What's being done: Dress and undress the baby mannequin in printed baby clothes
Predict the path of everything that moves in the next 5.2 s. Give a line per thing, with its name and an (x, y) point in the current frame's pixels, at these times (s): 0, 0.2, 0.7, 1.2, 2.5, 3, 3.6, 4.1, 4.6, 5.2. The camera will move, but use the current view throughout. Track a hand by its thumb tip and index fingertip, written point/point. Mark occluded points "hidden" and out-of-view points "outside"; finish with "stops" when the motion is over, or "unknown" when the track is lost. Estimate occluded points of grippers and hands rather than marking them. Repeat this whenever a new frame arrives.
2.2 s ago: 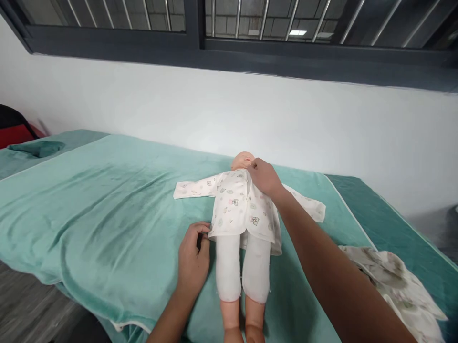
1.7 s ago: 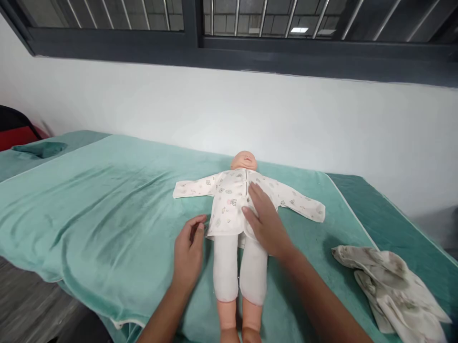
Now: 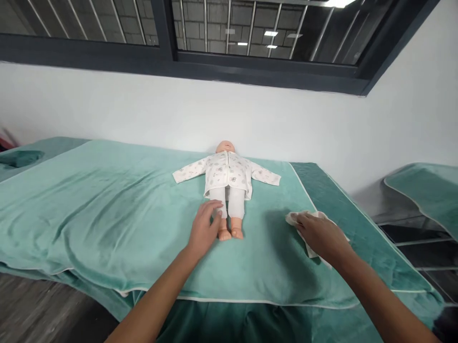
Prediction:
printed baby pants: (313, 236) (288, 239) (215, 224) (220, 223) (229, 231) (229, 225) (232, 255) (234, 247) (235, 221) (238, 204)
left hand: (219, 211)/(223, 205) (243, 223)/(244, 204) (194, 156)/(196, 151) (220, 152)/(222, 152) (231, 187)/(232, 180) (229, 192)/(230, 183) (238, 227)/(238, 227) (242, 221)/(241, 218) (239, 201)/(238, 195) (234, 182)/(236, 178)
right hand: (298, 222)/(295, 225) (266, 207)/(271, 217) (227, 179)/(243, 192) (219, 202)/(227, 202) (233, 205)/(226, 199) (241, 190)/(231, 187) (241, 224)/(235, 220) (253, 218)/(247, 214) (253, 195)/(253, 199) (256, 182)/(254, 184)

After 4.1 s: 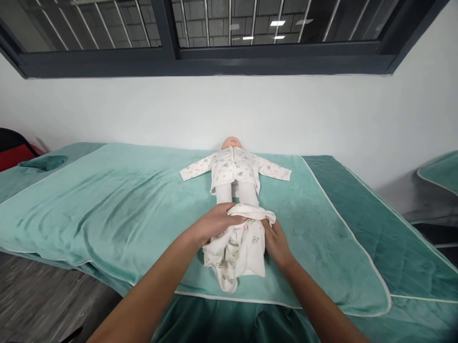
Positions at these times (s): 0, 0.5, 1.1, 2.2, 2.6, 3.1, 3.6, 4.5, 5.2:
printed baby pants: (238, 244) (239, 218) (243, 202) (233, 203) (232, 206) (230, 205) (234, 200) (230, 202) (234, 202)
left hand: (248, 218)/(248, 214) (245, 196)/(244, 191) (240, 178)/(242, 174) (226, 171)/(224, 177) (232, 185)/(231, 184) (223, 180)/(221, 178) (227, 189)/(230, 180) (219, 183)/(220, 178) (229, 187)/(232, 184)
right hand: (260, 214)/(254, 211) (260, 190)/(260, 195) (263, 177)/(261, 179) (230, 175)/(226, 174) (229, 177)/(230, 178) (227, 195)/(221, 188) (233, 178)/(232, 175) (232, 199)/(227, 194) (229, 182)/(225, 179)

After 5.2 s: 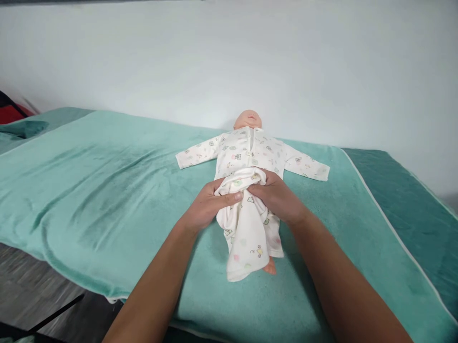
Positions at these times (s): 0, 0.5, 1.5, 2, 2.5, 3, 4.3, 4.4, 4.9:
printed baby pants: (248, 219) (250, 237) (255, 260) (250, 254) (249, 251) (239, 242) (239, 219) (240, 218) (243, 218)
left hand: (242, 194)/(246, 187) (242, 214)/(241, 205) (231, 275)/(227, 276) (219, 247)/(221, 252) (215, 233)/(220, 239) (209, 205)/(214, 210) (217, 164)/(212, 181) (217, 166)/(213, 182) (214, 217)/(209, 230)
right hand: (243, 185)/(235, 179) (241, 203)/(248, 203) (247, 232)/(248, 230) (246, 237)/(252, 234) (244, 239)/(242, 231) (236, 234)/(242, 227) (234, 212)/(247, 210) (238, 206)/(249, 207) (243, 193)/(249, 196)

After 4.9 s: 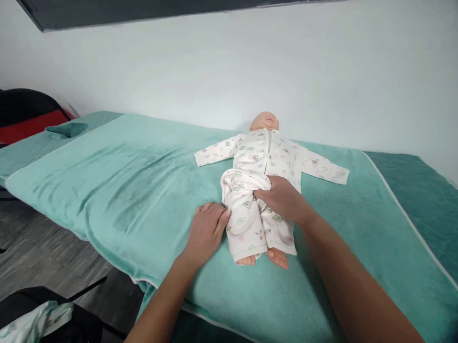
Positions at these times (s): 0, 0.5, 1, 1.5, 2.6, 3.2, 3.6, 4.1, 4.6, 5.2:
printed baby shirt: (268, 155) (268, 155) (268, 155) (268, 155) (268, 156) (264, 163) (264, 165) (264, 161) stops
left hand: (229, 212)/(224, 225) (227, 196)/(226, 203) (222, 188)/(224, 175) (230, 188)/(225, 211) (227, 149)/(228, 158) (194, 165)/(192, 166) (198, 171)/(195, 164) (237, 186)/(236, 187) (234, 197)/(229, 196) (237, 183)/(231, 183)
right hand: (258, 191)/(264, 195) (258, 192)/(261, 196) (257, 197)/(256, 198) (264, 201)/(274, 195) (284, 169)/(286, 170) (351, 189)/(339, 184) (340, 200)/(335, 196) (286, 200)/(288, 202) (288, 205)/(293, 203) (290, 195)/(292, 196)

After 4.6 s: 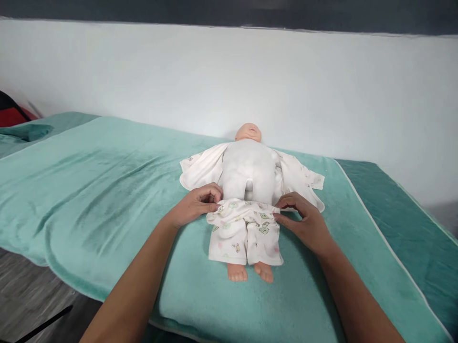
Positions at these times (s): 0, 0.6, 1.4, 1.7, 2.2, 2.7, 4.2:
printed baby pants: (245, 230) (244, 223) (246, 214) stops
left hand: (221, 207)/(216, 205) (225, 192)/(219, 192) (221, 177)/(216, 177) (225, 181)/(222, 182) (228, 199)/(230, 181) (231, 200)/(236, 178) (236, 180)/(228, 179)
right hand: (273, 213)/(278, 210) (275, 202)/(277, 203) (276, 177)/(277, 175) (267, 184)/(271, 184) (265, 198)/(264, 190) (266, 187)/(270, 177) (272, 174)/(269, 177)

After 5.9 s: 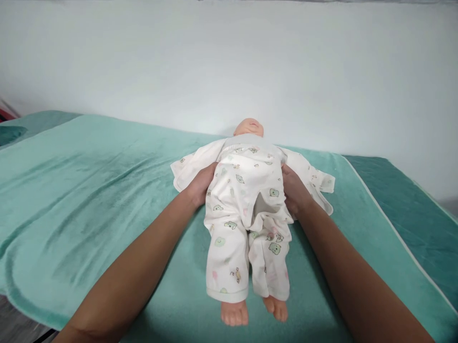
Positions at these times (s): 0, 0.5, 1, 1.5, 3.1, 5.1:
left hand: (227, 160)/(233, 168) (227, 168)/(229, 171) (244, 156)/(237, 151) (226, 142)/(220, 145) (232, 173)/(234, 166) (228, 154)/(234, 159)
right hand: (268, 167)/(270, 169) (271, 171)/(272, 169) (274, 164)/(274, 164) (272, 155)/(273, 160) (259, 168)/(258, 165) (264, 168)/(274, 175)

